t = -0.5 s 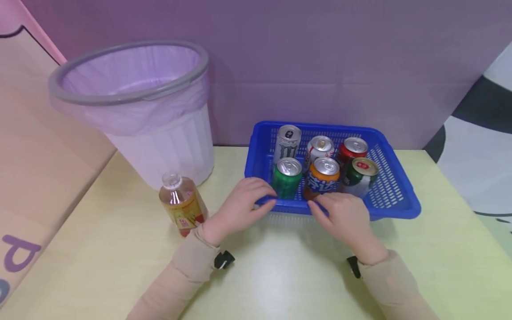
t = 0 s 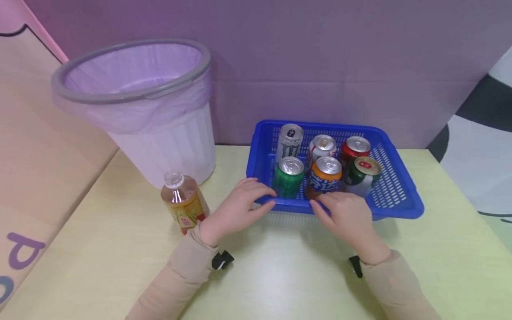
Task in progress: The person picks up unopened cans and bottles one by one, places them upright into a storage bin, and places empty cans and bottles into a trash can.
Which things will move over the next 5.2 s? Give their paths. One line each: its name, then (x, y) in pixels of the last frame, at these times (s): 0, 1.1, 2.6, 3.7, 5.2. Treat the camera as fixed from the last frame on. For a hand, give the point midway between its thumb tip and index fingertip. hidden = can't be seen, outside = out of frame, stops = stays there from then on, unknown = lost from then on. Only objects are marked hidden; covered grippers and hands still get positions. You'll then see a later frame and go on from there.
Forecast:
left hand: (276, 200) (265, 197) (113, 86) (120, 102) (120, 103)
right hand: (319, 207) (319, 207) (318, 206) (320, 207) (273, 195)

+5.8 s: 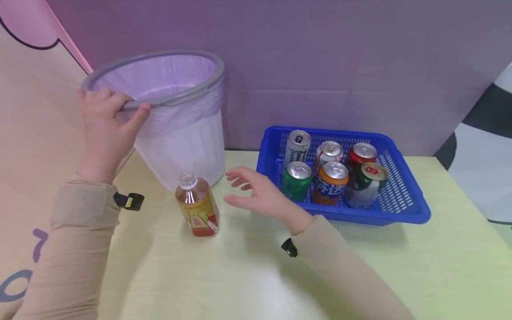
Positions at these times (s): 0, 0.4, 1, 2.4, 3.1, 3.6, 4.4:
iced tea bottle with yellow label: (198, 206) (198, 206) (197, 206) (199, 208) (201, 206) (202, 199) (212, 154)
right hand: (227, 186) (205, 189) (192, 190) (188, 197) (191, 190) (193, 184) (208, 132)

